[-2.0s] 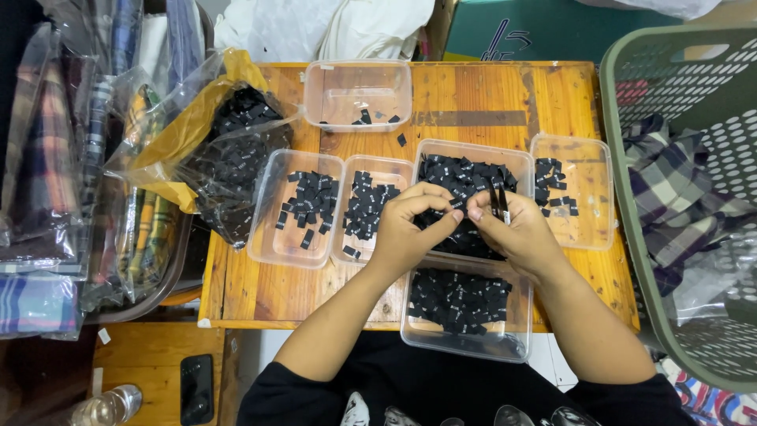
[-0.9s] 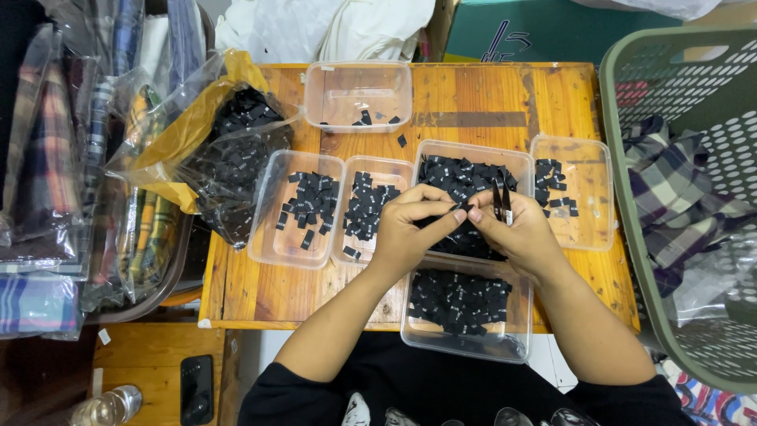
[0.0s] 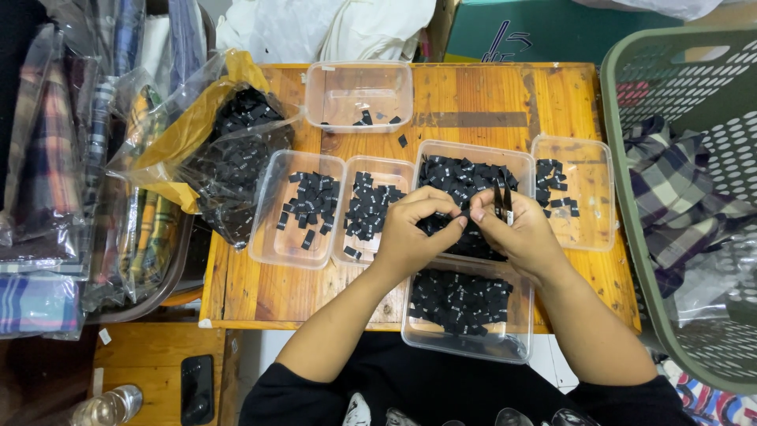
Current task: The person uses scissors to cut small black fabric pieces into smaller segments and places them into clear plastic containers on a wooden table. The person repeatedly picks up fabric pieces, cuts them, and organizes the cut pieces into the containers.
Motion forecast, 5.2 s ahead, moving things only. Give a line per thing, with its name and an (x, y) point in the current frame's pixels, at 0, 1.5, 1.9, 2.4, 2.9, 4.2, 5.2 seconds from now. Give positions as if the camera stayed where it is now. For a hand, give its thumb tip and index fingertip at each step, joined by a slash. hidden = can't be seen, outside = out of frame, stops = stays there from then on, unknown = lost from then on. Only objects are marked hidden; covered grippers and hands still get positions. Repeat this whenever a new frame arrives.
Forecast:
black thread snips: (504, 204) (475, 223) stops
right hand: (471, 210)/(471, 205) (473, 201)/(465, 238) (471, 200)/(471, 239) (472, 202)/(476, 238) stops

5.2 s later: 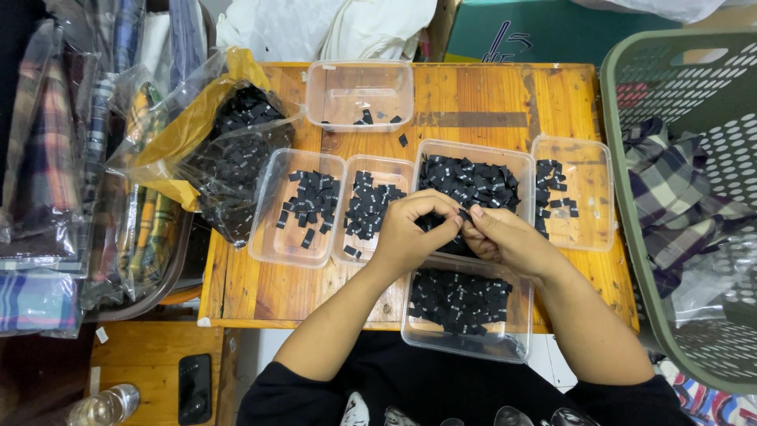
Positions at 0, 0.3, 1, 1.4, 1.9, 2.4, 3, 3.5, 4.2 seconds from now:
black thread snips: (471, 218) (471, 218) (473, 216) (485, 214) (544, 228) (569, 217) (591, 204) (608, 193) (570, 286)
small black fabric label: (461, 213) (461, 213) (462, 214) (463, 214) (435, 190) (433, 190) (340, 187) hidden hidden
left hand: (459, 219)/(457, 226) (459, 219)/(456, 226) (460, 219)/(458, 223) (460, 215)/(461, 217) (435, 199)/(439, 197) (431, 197)/(438, 195) (341, 191)/(350, 198) (296, 199)/(285, 177) (336, 303)/(326, 273)
right hand: (471, 201)/(481, 237) (470, 200)/(479, 237) (473, 198)/(484, 234) (489, 194)/(486, 231) (571, 227)/(527, 246) (593, 210)/(552, 222) (619, 200)/(572, 205) (640, 181)/(597, 184) (554, 304)/(563, 300)

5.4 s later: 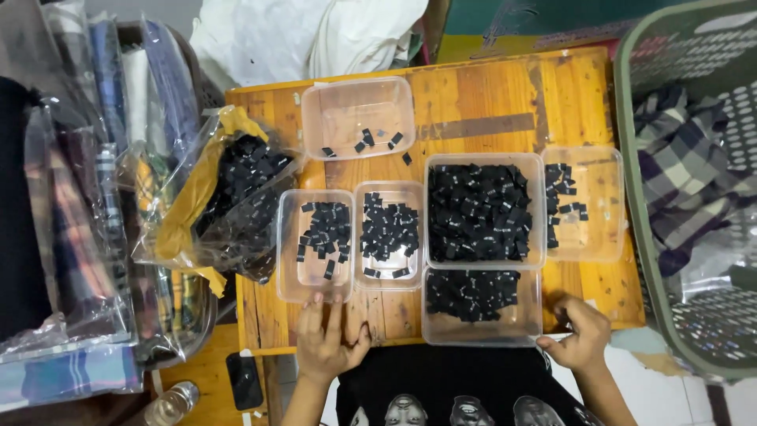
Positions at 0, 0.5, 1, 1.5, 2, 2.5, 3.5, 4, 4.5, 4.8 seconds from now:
black thread snips: (565, 322) (590, 274) (481, 197) (483, 198) (516, 211) (522, 221) (517, 230) (530, 224) (514, 220) (514, 218)
small black fabric label: hidden hidden hidden hidden (497, 202) (487, 215) (482, 219) (472, 213) (476, 220) (476, 220)
left hand: (366, 330)/(338, 300) (355, 322)/(332, 304) (397, 306)/(398, 293) (429, 286)/(434, 274) (484, 239)/(475, 200) (477, 216)/(484, 211) (471, 223)/(479, 212) (458, 217)/(470, 200) (473, 228)/(477, 218) (482, 223)/(479, 220)
right hand: (540, 343)/(556, 319) (572, 253)/(567, 246) (472, 205)/(492, 206) (477, 208)/(477, 203) (499, 216)/(495, 203) (497, 222)/(490, 214) (495, 218)/(493, 221) (499, 215)/(498, 201) (481, 214)/(478, 212) (480, 216)/(480, 214)

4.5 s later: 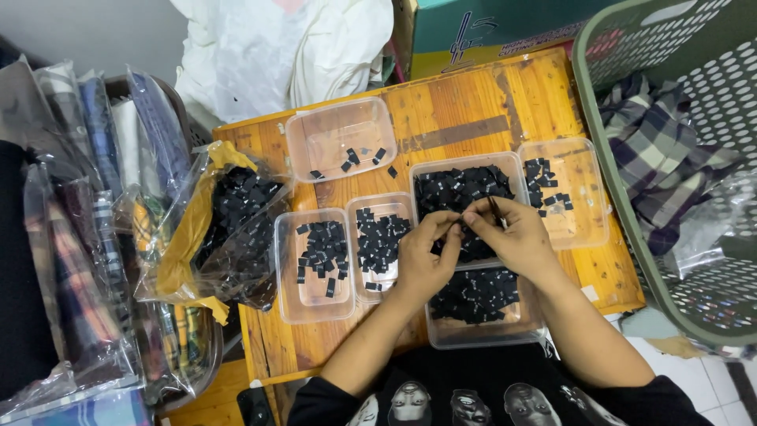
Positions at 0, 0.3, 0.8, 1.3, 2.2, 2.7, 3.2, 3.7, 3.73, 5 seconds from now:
black thread snips: (497, 215) (497, 213) (495, 208) (470, 226) (468, 227) (466, 227) (466, 227) (466, 227) (466, 227) (491, 222)
left hand: (459, 228)/(462, 218) (467, 222)/(464, 219) (450, 222)/(450, 223) (455, 224)/(452, 224) (453, 226)/(450, 226) (452, 226)/(451, 228) (452, 228)/(449, 228) (452, 229)/(450, 229) (452, 230)/(450, 229) (459, 233)/(457, 231)
right hand: (465, 214)/(463, 213) (464, 216)/(464, 215) (489, 202)/(471, 216) (473, 213)/(468, 245) (472, 211)/(472, 244) (471, 212)/(472, 244) (469, 213)/(473, 244) (470, 212)/(474, 243) (470, 212)/(473, 244) (454, 224)/(452, 220)

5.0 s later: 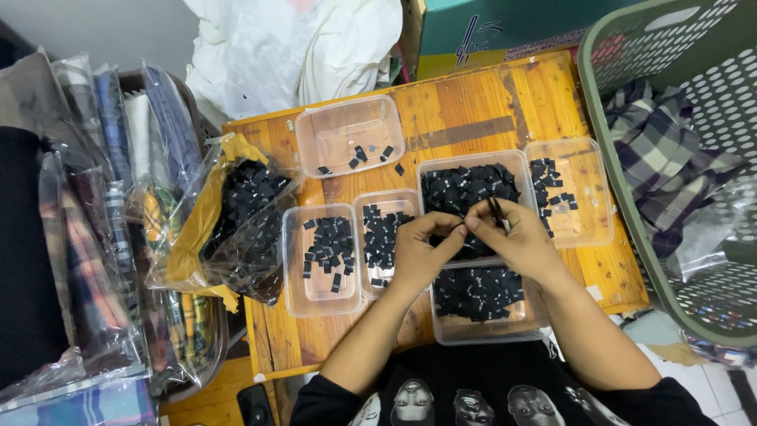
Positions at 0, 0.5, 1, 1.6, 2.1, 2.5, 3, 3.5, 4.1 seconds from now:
black thread snips: (499, 215) (506, 203) (505, 208) (517, 200) (530, 221) (495, 243) (506, 218) (514, 211) (482, 226)
right hand: (462, 217)/(461, 214) (486, 203)/(480, 207) (470, 212)/(471, 206) (506, 192)/(490, 215) (492, 207)/(500, 208) (467, 233)/(466, 232) (475, 226)/(472, 221) (483, 218)/(483, 212) (486, 209)/(477, 248)

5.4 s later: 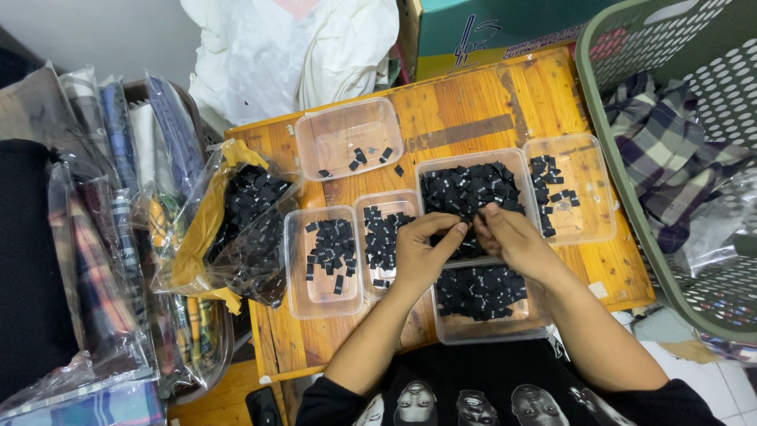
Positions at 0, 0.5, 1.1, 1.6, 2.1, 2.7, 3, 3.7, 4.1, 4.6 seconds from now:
black thread snips: (483, 219) (504, 213) (505, 201) (502, 206) (493, 200) (447, 181) (439, 184) (516, 146) (519, 141) (541, 150)
small black fabric label: (466, 221) (467, 224) (447, 220) (328, 232) (347, 234) hidden hidden hidden hidden hidden
small black fabric label: hidden hidden hidden hidden hidden hidden hidden (469, 165) (474, 160) (498, 165)
left hand: (466, 224)/(467, 222) (462, 225)/(473, 227) (444, 224)/(445, 224) (328, 235)/(328, 237) (347, 238)/(348, 245) (390, 239)/(388, 235) (414, 235)/(415, 232) (474, 178)/(465, 166) (471, 159)/(471, 156) (499, 170)/(499, 156)
right hand: (484, 205)/(476, 243) (465, 221)/(468, 216) (484, 209)/(484, 218) (480, 210)/(480, 210) (467, 199)/(460, 197) (445, 189)/(442, 182) (440, 197)/(439, 187) (472, 164)/(475, 151) (481, 162)/(481, 150) (500, 165)/(506, 156)

